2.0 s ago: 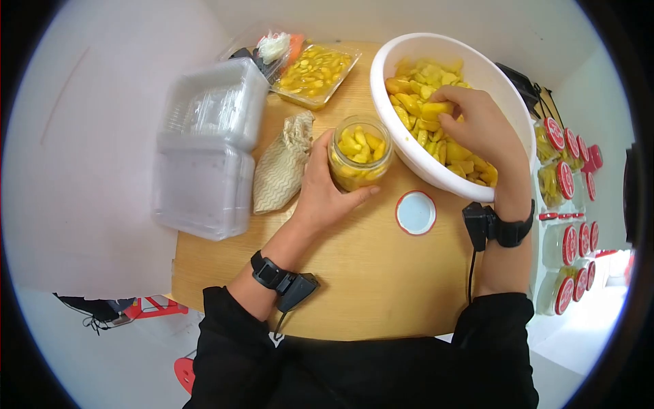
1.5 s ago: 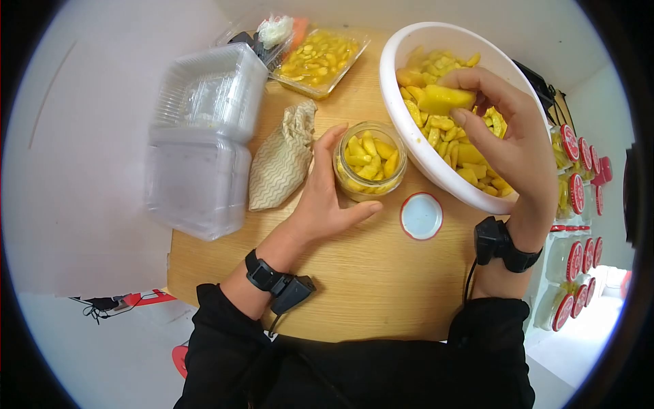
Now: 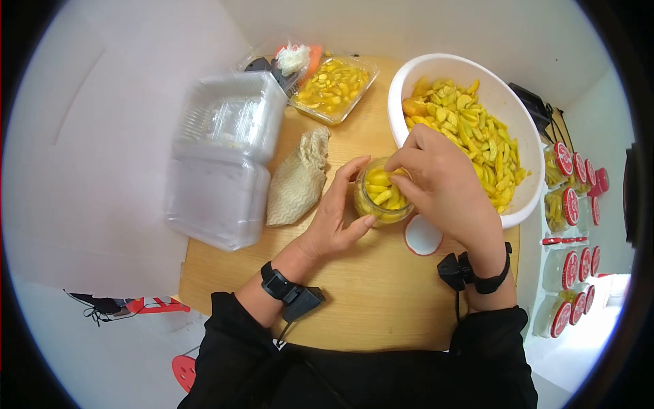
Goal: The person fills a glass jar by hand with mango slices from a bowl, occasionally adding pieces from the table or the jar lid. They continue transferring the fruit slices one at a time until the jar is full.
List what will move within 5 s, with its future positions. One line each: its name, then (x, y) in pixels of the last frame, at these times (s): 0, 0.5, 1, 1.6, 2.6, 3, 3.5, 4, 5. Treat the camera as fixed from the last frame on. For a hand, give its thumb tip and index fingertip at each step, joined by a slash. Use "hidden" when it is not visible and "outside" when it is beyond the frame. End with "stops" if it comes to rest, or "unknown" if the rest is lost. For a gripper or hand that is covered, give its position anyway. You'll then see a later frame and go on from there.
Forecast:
glass jar: (383, 191) (388, 195) (368, 173) (368, 173) (368, 173) (367, 174) (372, 173) (378, 180) (377, 182)
broad yellow mango slice: (386, 177) (362, 180) stops
greenish mango slice: hidden hidden hidden hidden hidden hidden (449, 117) (425, 147) (382, 161)
left hand: (377, 221)/(362, 154) (390, 235)/(372, 156) (383, 208)/(346, 140) (381, 210)/(347, 143) (378, 210)/(345, 144) (377, 211)/(344, 144) (357, 208)/(348, 149) (370, 215)/(354, 151) (374, 219)/(357, 156)
right hand: (402, 173)/(400, 167) (459, 141)/(460, 122) (462, 138)/(465, 122) (454, 136)/(457, 121) (467, 121)/(470, 110) (470, 122)/(465, 109) (462, 124)/(456, 109) (442, 156)/(436, 138) (396, 169)/(394, 157)

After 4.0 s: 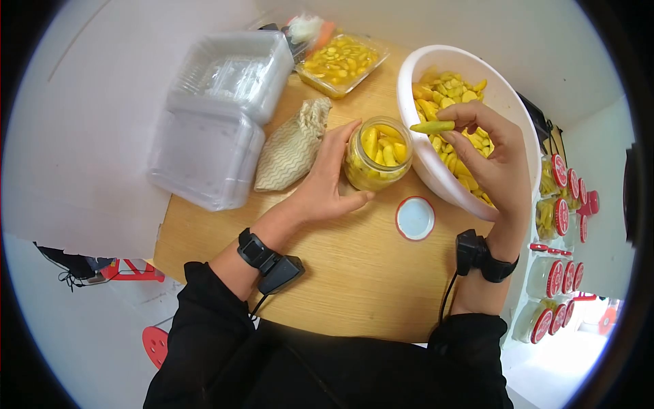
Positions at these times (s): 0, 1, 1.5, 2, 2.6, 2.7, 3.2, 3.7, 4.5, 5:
greenish mango slice: (432, 127) (387, 135) (390, 140) (393, 147) stops
right hand: (450, 136)/(447, 117) (402, 143)/(402, 130) (404, 149)/(412, 143) (400, 141)/(410, 130) (495, 122)/(494, 106) (509, 128)/(507, 115) (474, 149)/(467, 133) (474, 152)/(467, 136) (486, 139)/(485, 129) (448, 146)/(451, 138)

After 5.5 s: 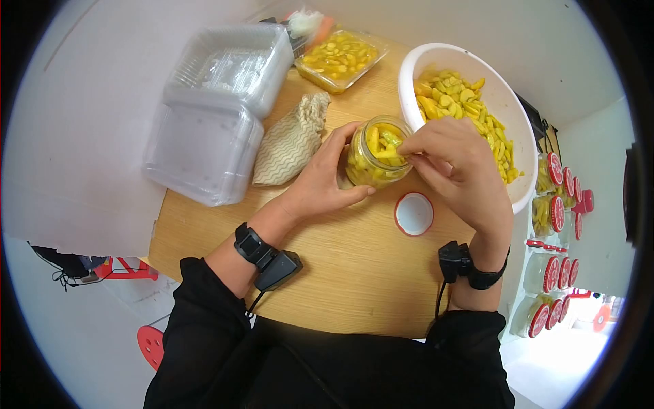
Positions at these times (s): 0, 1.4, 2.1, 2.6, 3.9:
glass jar: (378, 152) (370, 151) (371, 150) (371, 147) (365, 150)
left hand: (371, 191)/(362, 124) (366, 185)/(349, 120) stops
right hand: (416, 158)/(414, 153) (381, 14)/(374, 7) (378, 24)/(360, 16) outside (486, 142)/(482, 134)

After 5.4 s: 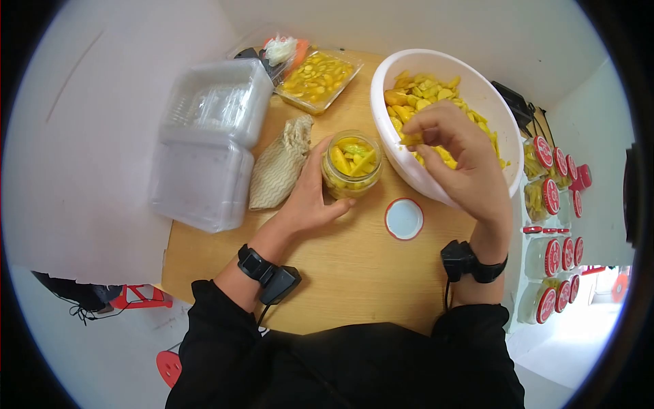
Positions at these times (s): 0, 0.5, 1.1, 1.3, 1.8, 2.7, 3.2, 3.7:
curved yellow mango slice: (413, 139) (363, 163) (363, 166) (354, 169) (361, 166) stops
right hand: (423, 150)/(412, 130) (377, 157)/(364, 140) (389, 171)/(373, 165) (386, 174)/(369, 169) (470, 124)/(463, 106) (451, 148)/(441, 132) (432, 137)/(427, 121) (431, 139)/(424, 124)

